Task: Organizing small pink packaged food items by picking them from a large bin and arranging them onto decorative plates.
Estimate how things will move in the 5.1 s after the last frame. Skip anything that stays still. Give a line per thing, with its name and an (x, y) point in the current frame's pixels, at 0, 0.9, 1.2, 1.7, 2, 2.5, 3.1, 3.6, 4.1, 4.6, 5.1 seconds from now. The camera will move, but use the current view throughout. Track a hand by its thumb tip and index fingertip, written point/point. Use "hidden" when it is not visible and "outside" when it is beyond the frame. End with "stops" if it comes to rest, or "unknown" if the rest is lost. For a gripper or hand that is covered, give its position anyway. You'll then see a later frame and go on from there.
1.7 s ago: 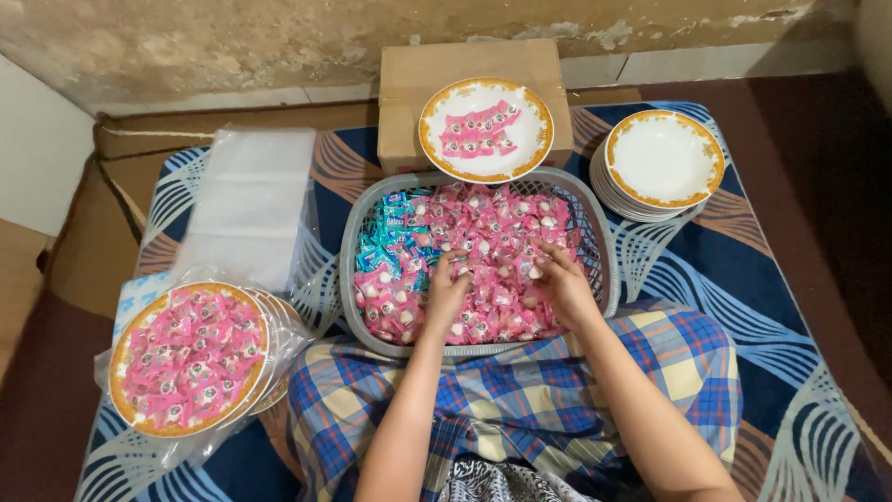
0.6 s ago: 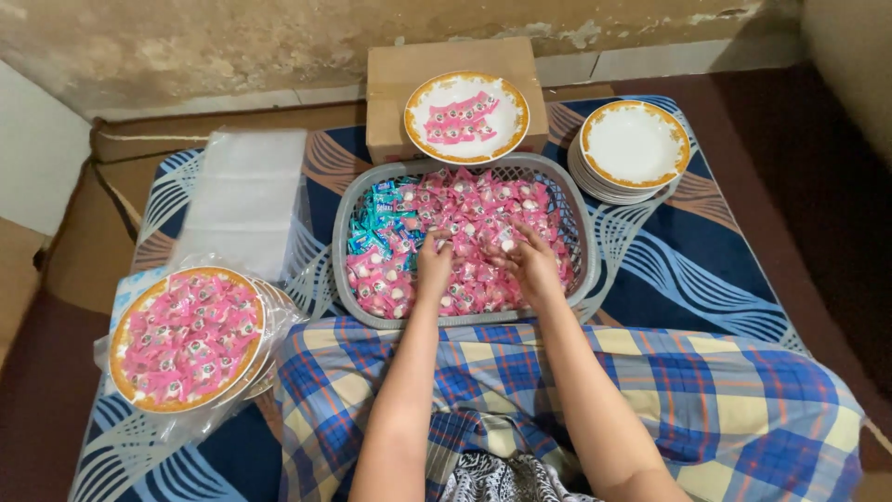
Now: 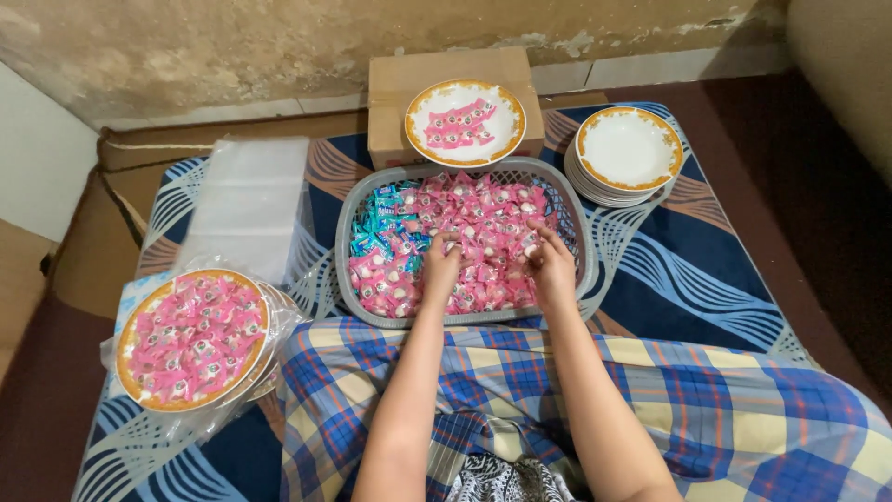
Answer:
pink wrapped candy: (531, 247) (527, 164) (519, 165) (496, 157) (493, 181) (526, 206) (494, 117) stops
pink wrapped candy: hidden hidden hidden hidden hidden hidden hidden (521, 188) (483, 230) (492, 143) (480, 133)
pink wrapped candy: (452, 245) (445, 193) (438, 196) (427, 207) (421, 219) (426, 229) (441, 230) (442, 228) (438, 233) (433, 230) (423, 215)
left hand: (457, 250)/(458, 235) (452, 199)/(458, 183) (445, 202)/(445, 187) (425, 207)/(425, 191) (426, 214)/(422, 199) (431, 228)/(427, 217) (454, 240)/(452, 220) (451, 235)/(445, 213) (453, 237)/(448, 223) (441, 233)/(445, 236) (428, 209)/(428, 201)
right hand: (534, 254)/(531, 224) (532, 178)/(538, 144) (524, 173)/(524, 145) (501, 163)/(501, 148) (491, 190)/(497, 172) (529, 208)/(527, 200) (505, 126)/(505, 122) (514, 186)/(512, 172) (481, 237)/(477, 227) (499, 148)/(494, 140) (521, 228)/(515, 214)

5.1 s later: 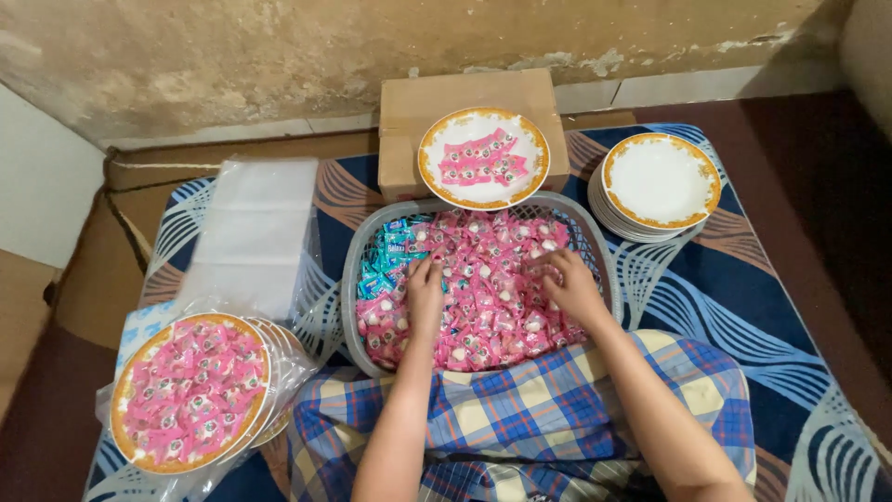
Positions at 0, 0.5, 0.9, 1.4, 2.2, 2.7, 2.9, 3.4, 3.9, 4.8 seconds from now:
pink wrapped candy: (435, 265) (468, 178) (480, 181) (481, 186) (481, 186) (481, 186) (481, 186) (481, 186) hidden hidden
pink wrapped candy: hidden hidden hidden hidden (553, 275) (550, 278) (549, 278) (508, 218) (484, 190) (475, 189)
pink wrapped candy: hidden hidden hidden hidden (448, 276) (459, 273) (460, 272) (453, 266) (443, 265) (451, 188)
left hand: (440, 261)/(440, 250) (474, 186)/(475, 178) (483, 187)/(486, 179) (494, 323)/(487, 291) (454, 288)/(457, 261) (465, 283)/(464, 263) (465, 280)/(470, 274) (459, 279)/(465, 266) (445, 276)/(447, 260) (451, 220)/(446, 186)
right hand: (542, 280)/(535, 264) (531, 306)/(522, 292) (527, 303)/(521, 289) (524, 317)/(515, 288) (542, 284)/(543, 267) (545, 290)/(543, 270) (543, 290)/(543, 268) (499, 229)/(503, 216) (496, 213)/(490, 187) (579, 260)/(571, 255)

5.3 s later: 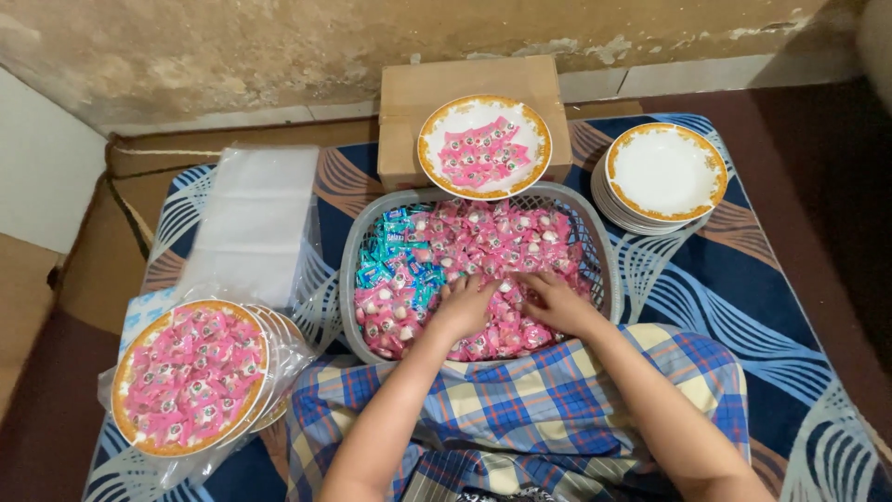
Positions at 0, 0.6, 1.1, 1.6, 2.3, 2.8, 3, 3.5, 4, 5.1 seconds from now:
pink wrapped candy: hidden (536, 273) (551, 263) (551, 181) (524, 139) (524, 139) (524, 139) (524, 139) hidden hidden
pink wrapped candy: hidden hidden hidden hidden (537, 219) (534, 220) (533, 162) stops
pink wrapped candy: hidden (464, 272) (460, 266) (448, 262) (461, 263) (477, 270) (475, 275) (472, 271) (481, 193) hidden
left hand: (491, 314)/(499, 282) (471, 281)/(468, 265) (467, 273)/(465, 257) (454, 261)/(453, 257) (467, 267)/(465, 261) (478, 281)/(482, 266) (474, 280)/(477, 265) (466, 277)/(477, 268) (477, 200)/(488, 206) (492, 304)/(484, 271)
right hand: (517, 308)/(509, 276) (540, 278)/(528, 265) (550, 270)/(549, 257) (552, 184)/(559, 175) (526, 211)/(524, 204) (530, 218)/(529, 212) (543, 165)/(540, 156) (544, 222)/(538, 208) (538, 277)/(531, 269) (519, 310)/(510, 285)

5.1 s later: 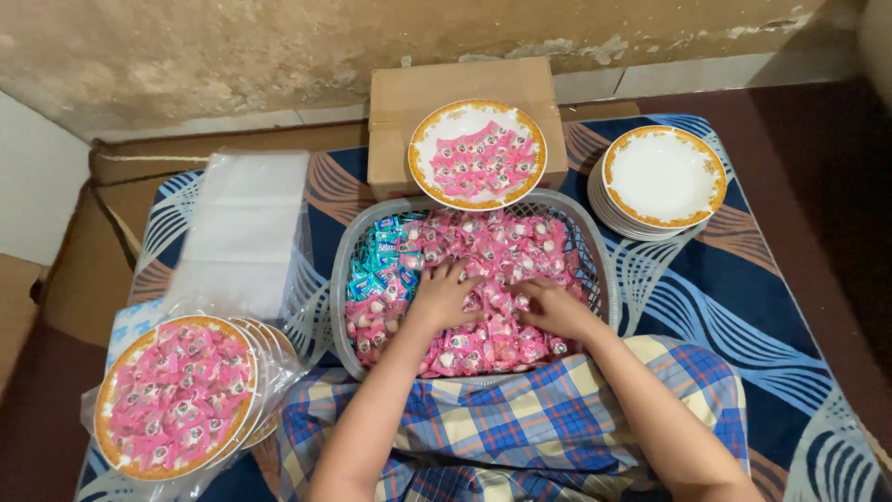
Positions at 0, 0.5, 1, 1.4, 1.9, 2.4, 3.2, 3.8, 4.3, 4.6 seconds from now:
pink wrapped candy: hidden (519, 274) (535, 259) (528, 204) (506, 144) hidden hidden hidden hidden hidden
pink wrapped candy: hidden (467, 271) (454, 265) (461, 264) (462, 268) (436, 247) (470, 153) hidden hidden hidden
left hand: (489, 315)/(480, 281) (468, 272)/(471, 263) (462, 271)/(464, 264) (458, 274)/(469, 256) (461, 285)/(469, 262) (448, 256)/(443, 237) (485, 169)/(485, 163) (490, 312)/(483, 280) (471, 289)/(465, 275) (465, 280)/(463, 268)
right hand: (516, 322)/(506, 296) (522, 298)/(518, 272) (534, 271)/(540, 245) (524, 210)/(531, 192) (509, 150)/(510, 144) (557, 202)/(559, 197) (524, 292)/(516, 280) (517, 304)/(515, 274) (528, 288)/(522, 269) (533, 279)/(536, 256)

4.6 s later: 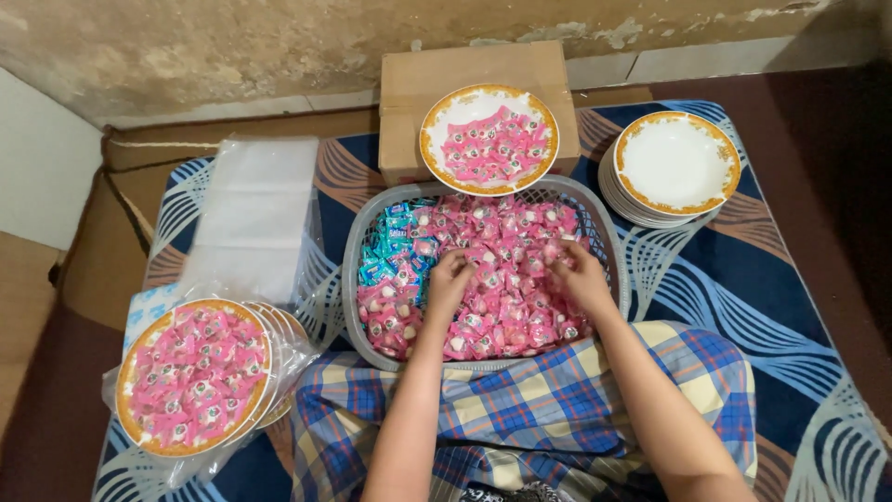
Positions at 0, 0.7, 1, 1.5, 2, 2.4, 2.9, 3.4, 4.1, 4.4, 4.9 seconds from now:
pink wrapped candy: (553, 252) (557, 243) (531, 181) (495, 148) (508, 118) hidden hidden hidden hidden hidden hidden
pink wrapped candy: (470, 258) (470, 258) (470, 261) (470, 260) (449, 249) (451, 203) (452, 151) hidden hidden hidden hidden
pink wrapped candy: hidden hidden hidden hidden hidden hidden hidden hidden (560, 260) (543, 270) (533, 277)
left hand: (476, 266)/(475, 254) (475, 267)/(474, 252) (479, 264)/(467, 240) (478, 263)/(470, 247) (462, 254)/(442, 232) (453, 215)/(446, 208) (455, 175)/(463, 157) (509, 318)/(508, 281) (458, 269)/(460, 256) (466, 269)/(466, 258) (458, 272)/(460, 245)
right hand: (544, 266)/(548, 243) (551, 243)/(555, 234) (539, 184)/(545, 173) (499, 156)/(495, 149) (507, 125)/(503, 119) (541, 140)/(546, 136) (596, 252)/(592, 257) (559, 270)/(555, 254) (551, 267)/(549, 263) (548, 267)/(545, 265) (538, 288)/(531, 269)

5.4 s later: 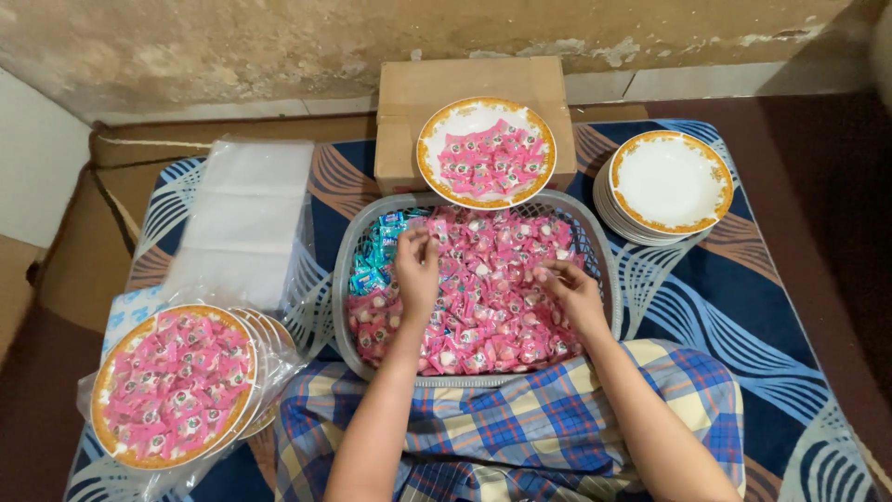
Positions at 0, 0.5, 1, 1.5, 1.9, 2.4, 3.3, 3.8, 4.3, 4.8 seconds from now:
pink wrapped candy: (422, 233) (450, 151) hidden hidden hidden hidden hidden hidden hidden hidden
pink wrapped candy: (545, 275) (543, 271) (499, 172) (503, 148) hidden hidden hidden hidden hidden hidden
pink wrapped candy: hidden hidden hidden hidden hidden hidden (468, 267) (449, 248) (461, 154) (459, 140)
pink wrapped candy: hidden hidden hidden hidden hidden hidden (543, 263) (560, 226) (502, 150) (488, 136)
left hand: (433, 241)/(425, 231) (447, 161)/(453, 153) (436, 157)/(443, 125) (436, 166)/(449, 154) (469, 255)/(472, 251) (487, 308)/(495, 292) (466, 281)/(468, 255) (449, 254)/(453, 243) (457, 163)/(460, 153) (457, 142)/(453, 139)
right hand: (542, 274)/(543, 265) (545, 272)/(545, 260) (500, 178)/(496, 163) (513, 159)/(503, 144) (568, 240)/(566, 237) (532, 295)/(525, 277) (540, 281)/(539, 251) (551, 230)/(553, 220) (503, 161)/(500, 147) (489, 141)/(485, 132)

